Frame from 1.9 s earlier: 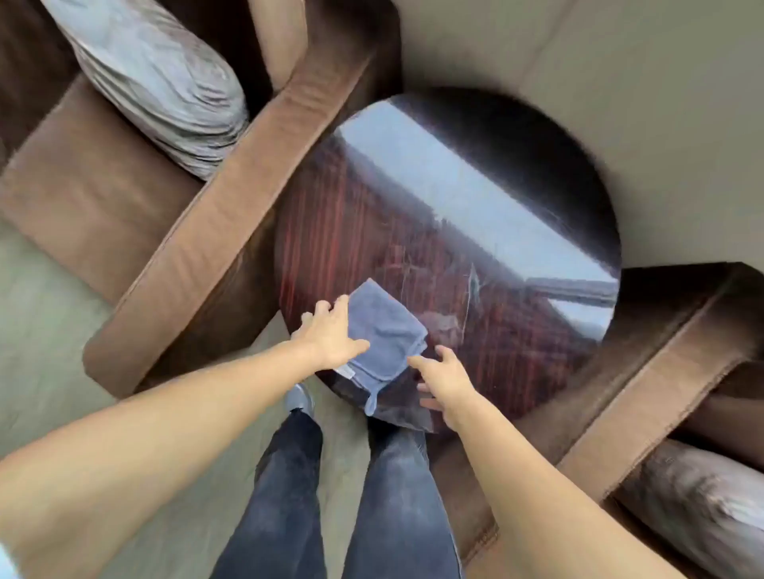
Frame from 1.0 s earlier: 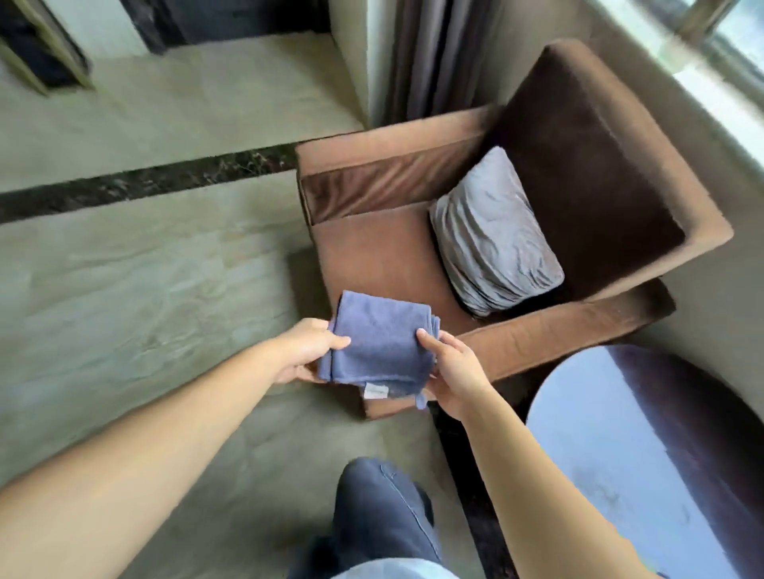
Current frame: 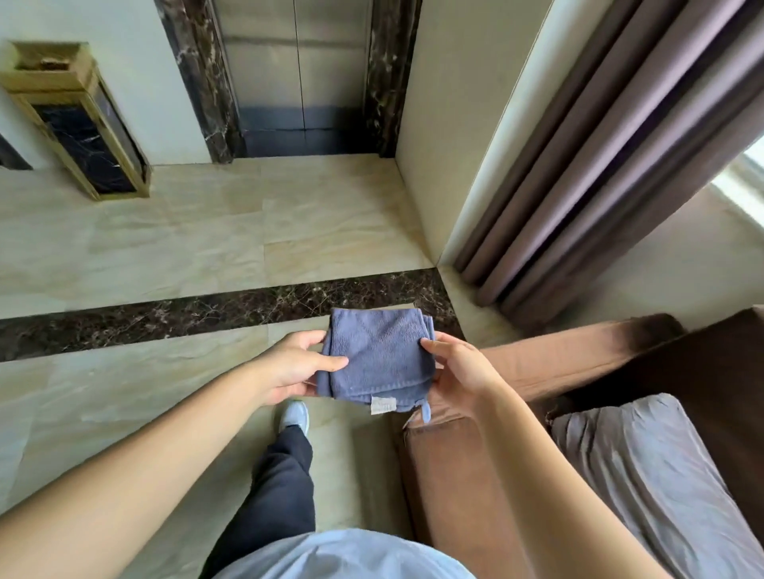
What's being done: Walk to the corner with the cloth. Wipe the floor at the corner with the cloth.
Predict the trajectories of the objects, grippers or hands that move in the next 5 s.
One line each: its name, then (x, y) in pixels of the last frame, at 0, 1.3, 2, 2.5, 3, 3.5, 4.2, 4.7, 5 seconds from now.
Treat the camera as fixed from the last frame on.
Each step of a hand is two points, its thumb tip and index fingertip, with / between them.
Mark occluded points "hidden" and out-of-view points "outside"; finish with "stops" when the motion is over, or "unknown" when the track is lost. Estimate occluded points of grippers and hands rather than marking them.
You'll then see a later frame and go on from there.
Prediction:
folded blue-gray cloth: (378, 356) (415, 257) (408, 222) (412, 237) (412, 241) (403, 208) (401, 205) (392, 181) (394, 192)
left hand: (348, 364)/(350, 342) (410, 263)/(405, 264) (386, 220)/(379, 214) (382, 219)/(375, 211) (382, 218)/(375, 212) (382, 222)/(375, 216) (373, 191)/(366, 185) stops
right hand: (419, 345)/(410, 338) (429, 254)/(426, 254) (398, 224)/(401, 217) (400, 238)/(404, 233) (402, 226)/(405, 241) (391, 212)/(394, 201) (388, 207)/(395, 206) (382, 181)/(386, 180) (398, 183)/(400, 185)

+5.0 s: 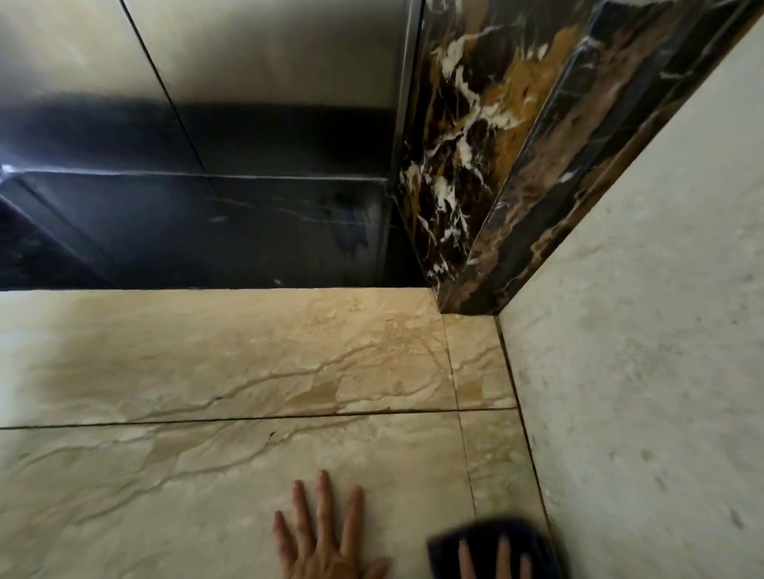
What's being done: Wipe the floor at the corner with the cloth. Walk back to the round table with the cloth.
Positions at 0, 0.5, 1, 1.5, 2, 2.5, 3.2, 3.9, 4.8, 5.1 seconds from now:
folded blue-gray cloth: (495, 559) (486, 480) (424, 375) (454, 474) (402, 344) (358, 264) (396, 509) hidden hidden hidden
left hand: (389, 552)/(352, 468) (389, 562)/(353, 481) (389, 567)/(353, 486) (317, 337)/(277, 313) (312, 327)/(265, 312) (312, 325)/(267, 312) (341, 442)/(311, 415) unknown
right hand: (525, 510)/(527, 500) (436, 499)/(446, 464) (385, 383)/(396, 344) (410, 491)/(413, 455) (369, 362)/(377, 334) (336, 284)/(339, 253) (360, 565)/(367, 497) unknown

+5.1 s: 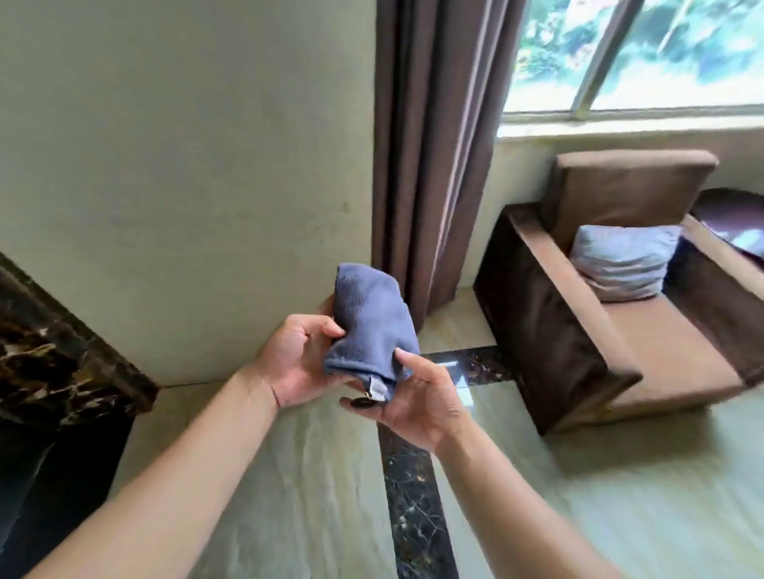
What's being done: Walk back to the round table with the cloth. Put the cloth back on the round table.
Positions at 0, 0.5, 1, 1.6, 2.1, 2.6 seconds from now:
folded blue-gray cloth: (371, 328) outside outside outside outside outside
left hand: (343, 337)/(376, 300) outside outside outside outside outside
right hand: (381, 360)/(355, 351) outside outside outside outside outside

